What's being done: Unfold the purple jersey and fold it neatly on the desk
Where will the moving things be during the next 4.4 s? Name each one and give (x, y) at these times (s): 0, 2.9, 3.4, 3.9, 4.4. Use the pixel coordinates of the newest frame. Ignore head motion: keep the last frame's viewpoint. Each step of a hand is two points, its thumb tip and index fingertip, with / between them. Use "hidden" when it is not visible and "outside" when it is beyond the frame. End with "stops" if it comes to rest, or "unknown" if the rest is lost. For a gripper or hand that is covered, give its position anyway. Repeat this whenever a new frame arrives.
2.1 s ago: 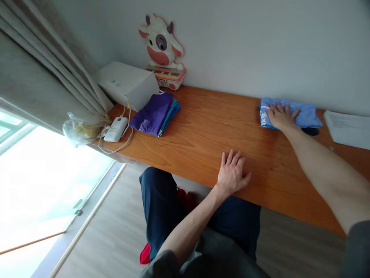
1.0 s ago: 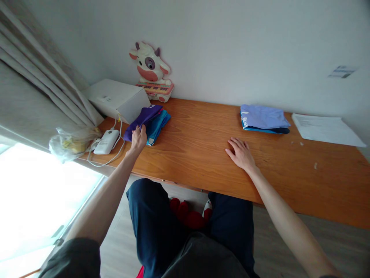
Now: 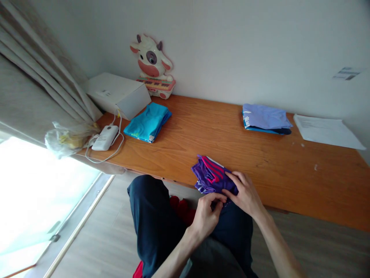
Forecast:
purple jersey: (214, 176) (218, 174) stops

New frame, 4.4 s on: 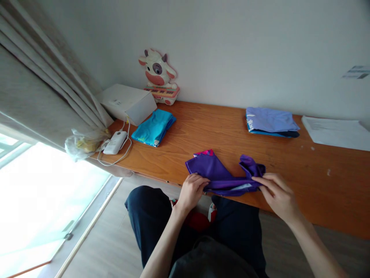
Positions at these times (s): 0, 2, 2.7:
purple jersey: (224, 178) (219, 161) (218, 161)
left hand: (207, 183)/(211, 183) (178, 184)/(180, 184) (203, 178)/(204, 165)
right hand: (260, 186)/(251, 181) (225, 189)/(220, 187) (218, 190)/(215, 193)

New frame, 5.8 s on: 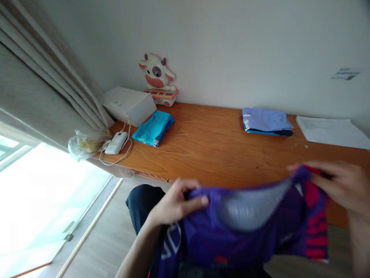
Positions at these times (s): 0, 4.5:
purple jersey: (243, 228) (242, 184)
left hand: (207, 194)/(204, 197) (183, 149)/(187, 146)
right hand: (294, 157)/(290, 156) (310, 179)/(305, 168)

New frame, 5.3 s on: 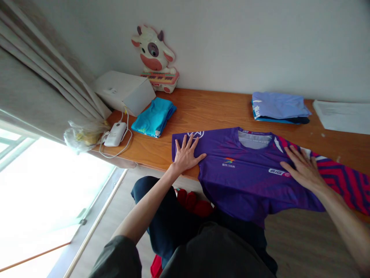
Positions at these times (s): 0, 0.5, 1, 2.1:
left hand: (205, 155)/(200, 138) (181, 141)/(179, 138) (201, 132)/(197, 125) (216, 148)/(214, 136)

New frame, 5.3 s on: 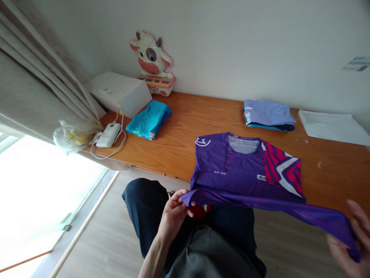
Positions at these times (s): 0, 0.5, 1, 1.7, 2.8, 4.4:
purple jersey: (246, 179) (247, 178) (246, 182) (247, 187) (247, 181) (248, 165)
left hand: (188, 203)/(188, 193) (190, 203)/(192, 210) (186, 202)/(188, 203) (181, 196)/(184, 200) (184, 201)/(185, 206) (192, 173)/(191, 173)

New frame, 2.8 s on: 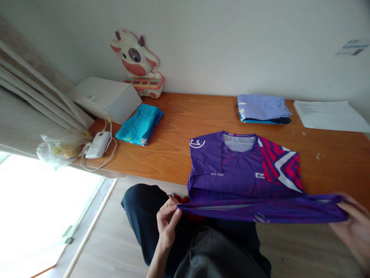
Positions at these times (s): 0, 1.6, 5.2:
purple jersey: (244, 182) (245, 165) (242, 164)
left hand: (180, 210)/(182, 214) (187, 178)/(187, 177) (190, 163)/(185, 145)
right hand: (333, 203)/(336, 196) (321, 208)/(325, 207) (291, 167)/(299, 153)

